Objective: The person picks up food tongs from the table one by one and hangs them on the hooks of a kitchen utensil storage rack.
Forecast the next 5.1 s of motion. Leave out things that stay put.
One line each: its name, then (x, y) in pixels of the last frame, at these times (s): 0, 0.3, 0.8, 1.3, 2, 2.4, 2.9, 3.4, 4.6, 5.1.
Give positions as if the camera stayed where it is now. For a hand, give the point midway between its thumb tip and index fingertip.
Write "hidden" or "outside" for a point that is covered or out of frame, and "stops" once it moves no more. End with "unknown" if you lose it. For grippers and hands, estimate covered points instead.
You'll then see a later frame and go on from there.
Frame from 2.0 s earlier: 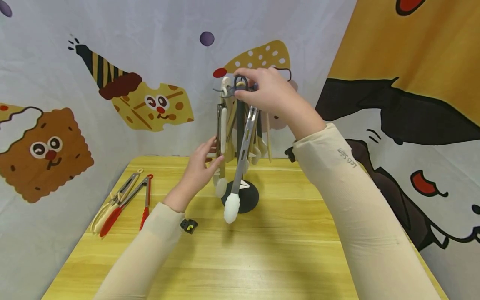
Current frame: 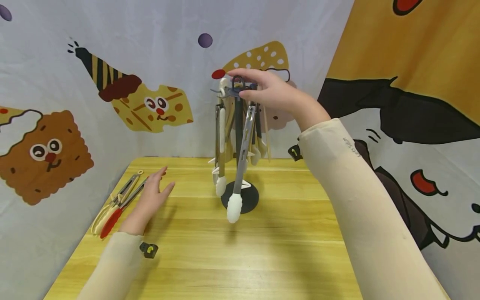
red silicone and steel tongs: (126, 204) (126, 204) (126, 204) (139, 202) (141, 201) (141, 202) (140, 202) (142, 202) (149, 204) (152, 196)
left hand: (170, 174) (162, 179) (151, 189) (145, 196) (142, 199) (142, 199) (143, 200) (144, 202) (148, 206) (150, 194)

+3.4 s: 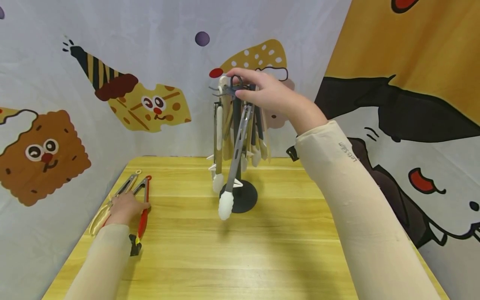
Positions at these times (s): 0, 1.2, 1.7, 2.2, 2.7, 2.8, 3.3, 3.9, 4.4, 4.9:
red silicone and steel tongs: (138, 203) (145, 205) (147, 197) (146, 191) (147, 183) (150, 182) (159, 174) (170, 165) (178, 159) (187, 151)
left hand: (142, 202) (146, 206) (147, 194) (145, 190) (145, 183) (148, 181) (159, 172) (170, 164) (179, 159) (188, 154)

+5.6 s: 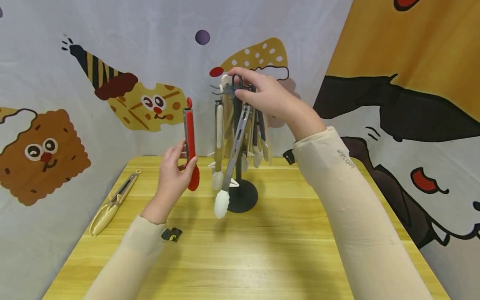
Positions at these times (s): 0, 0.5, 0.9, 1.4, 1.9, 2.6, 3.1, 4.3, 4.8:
red silicone and steel tongs: (191, 144) (198, 142) (201, 139) (204, 136) (205, 133) (213, 136) (217, 137) (220, 140) (220, 140)
left hand: (193, 149) (200, 146) (203, 143) (206, 141) (207, 139) (214, 142) (218, 141) (222, 140) (204, 145)

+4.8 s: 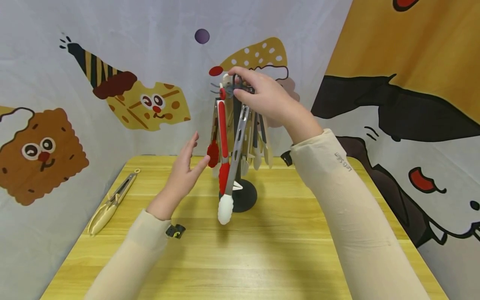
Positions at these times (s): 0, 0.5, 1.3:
left hand: (204, 144) (176, 158) (143, 174)

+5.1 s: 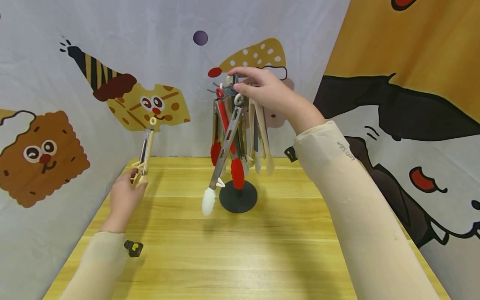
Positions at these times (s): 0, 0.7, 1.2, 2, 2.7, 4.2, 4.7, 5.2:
cream yellow and steel tongs: (143, 160) (152, 146) (164, 138) (182, 136) (195, 136) (206, 137) (209, 136) (215, 134)
left hand: (141, 176) (155, 167) (168, 159) (186, 160) (196, 160) (202, 161) (208, 159) (208, 155)

